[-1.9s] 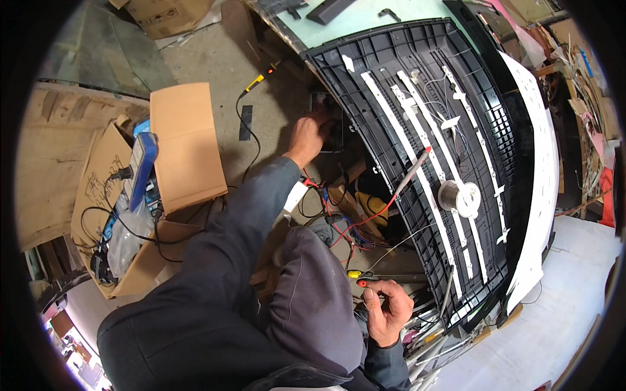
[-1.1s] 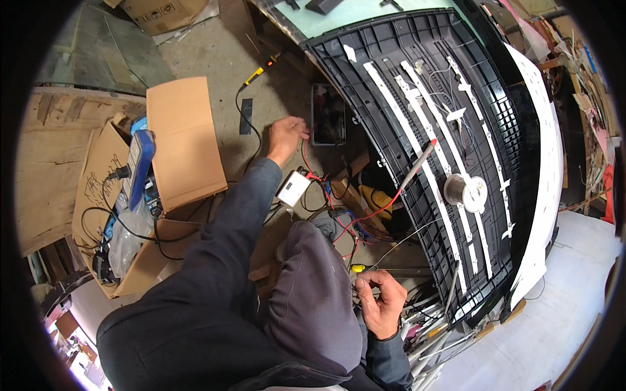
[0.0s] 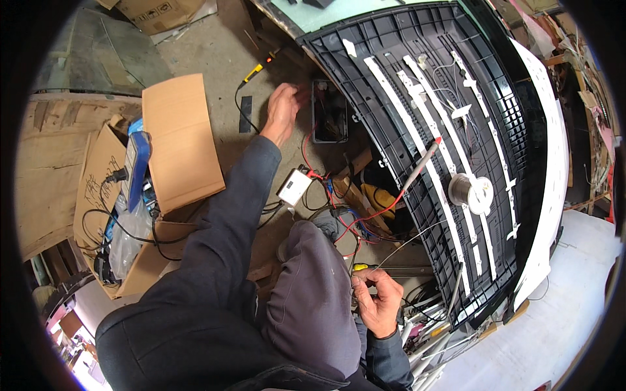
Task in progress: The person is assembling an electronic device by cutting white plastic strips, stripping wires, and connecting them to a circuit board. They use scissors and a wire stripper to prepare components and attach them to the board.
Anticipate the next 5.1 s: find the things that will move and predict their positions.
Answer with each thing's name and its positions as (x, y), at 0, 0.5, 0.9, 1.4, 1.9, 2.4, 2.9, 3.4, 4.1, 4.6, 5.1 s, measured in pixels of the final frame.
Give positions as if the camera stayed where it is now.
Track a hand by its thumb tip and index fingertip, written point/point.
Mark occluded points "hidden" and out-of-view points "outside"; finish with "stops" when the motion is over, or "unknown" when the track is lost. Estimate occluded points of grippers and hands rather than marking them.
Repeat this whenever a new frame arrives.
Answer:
thin yellow wire: hidden (320, 120) (324, 171) (355, 284) (373, 313) (356, 317) (353, 287) (357, 309) (373, 316) (403, 292) (371, 273)
left hand: (293, 90)/(298, 88) (295, 110)/(299, 111) (280, 170)/(285, 174) (352, 271)/(352, 270) (376, 312)/(382, 291) (374, 301)/(380, 292) (331, 192)/(344, 186) (268, 154)/(285, 153) (380, 321)/(384, 306) (352, 286)/(346, 276) (287, 234)/(287, 231)
right hand: (354, 279)/(359, 277) (354, 279)/(360, 277) (375, 298)/(380, 296) (362, 290)/(369, 282) (403, 305)/(396, 297) (387, 307)/(376, 299) (359, 303)/(355, 296) (382, 308)/(376, 303) (404, 315)/(409, 290) (458, 295)/(467, 282) (483, 299)/(495, 291)

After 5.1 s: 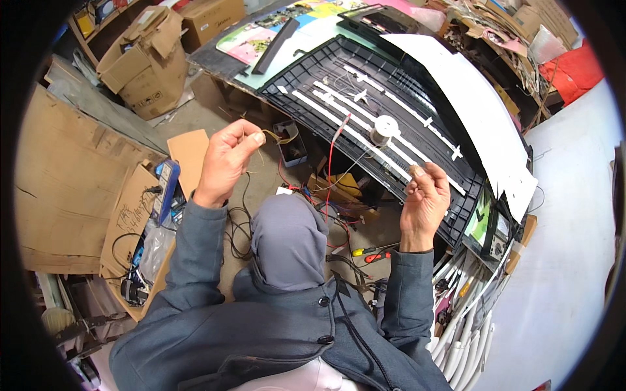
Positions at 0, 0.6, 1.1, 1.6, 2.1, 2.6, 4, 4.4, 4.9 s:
thin yellow wire: (308, 154) (356, 175) (345, 177) (349, 184) (335, 180) (334, 183) (360, 178) (357, 177) (358, 184)
left hand: (261, 135)/(261, 139) (275, 163)/(271, 158) (299, 162)/(302, 142) (345, 173)/(348, 175) (335, 164)/(340, 165) (333, 164)/(335, 164) (350, 180)/(352, 185) (345, 178)/(345, 180) (353, 183)/(355, 184)
right hand: (420, 169)/(427, 162) (404, 170)/(409, 162) (383, 171)/(391, 164) (370, 181)/(379, 170) (369, 184)/(371, 171) (345, 180)/(343, 162) (385, 172)/(374, 169) (388, 175)/(368, 173) (364, 189)/(365, 186)

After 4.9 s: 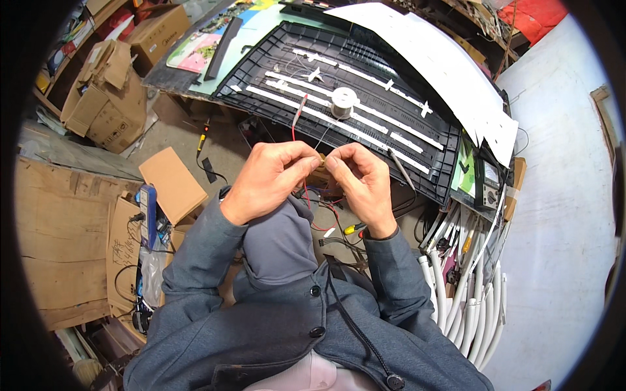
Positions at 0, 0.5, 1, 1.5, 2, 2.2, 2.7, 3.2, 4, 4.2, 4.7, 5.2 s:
thin yellow wire: (321, 162) (320, 160) (315, 162) (320, 174) (327, 212) (318, 215) (310, 192) (314, 179) (273, 146) (276, 152) (250, 180) (227, 197)
dark-handled scissors: hidden hidden hidden (364, 254) (364, 254) (364, 254) (364, 254) (370, 263) (378, 276) (372, 274) (368, 272) (364, 272)
left hand: (315, 162)/(318, 162) (310, 156)/(315, 160) (308, 152)/(311, 156) (318, 158)/(318, 165) (348, 179)/(353, 177) (355, 175)/(355, 180) (337, 160)/(335, 164) (333, 160)/(331, 164) (278, 135)/(281, 131) (274, 147)/(276, 145) (259, 176)/(260, 171) (230, 188)/(231, 178)
right hand: (328, 165)/(328, 162) (334, 164)/(331, 158) (327, 165)/(323, 160) (334, 163)/(334, 159) (354, 173)/(356, 167) (362, 182)/(364, 174) (380, 272)/(381, 270) (371, 270)/(375, 263) (380, 288)/(394, 274) (377, 288)/(389, 276) (375, 287)/(383, 277) (374, 283)/(376, 278)

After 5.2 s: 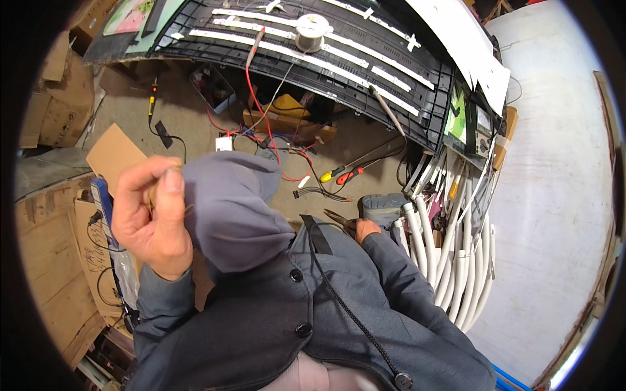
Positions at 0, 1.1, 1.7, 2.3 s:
thin yellow wire: (161, 188) (152, 206) (240, 216) (234, 210)
left hand: (163, 173)/(163, 158) (153, 198)/(147, 180) (225, 228)/(230, 209) (224, 203)/(224, 185)
right hand: (357, 231)/(358, 225) (360, 191)/(360, 190) (365, 149)/(365, 144) (359, 146)/(359, 140)

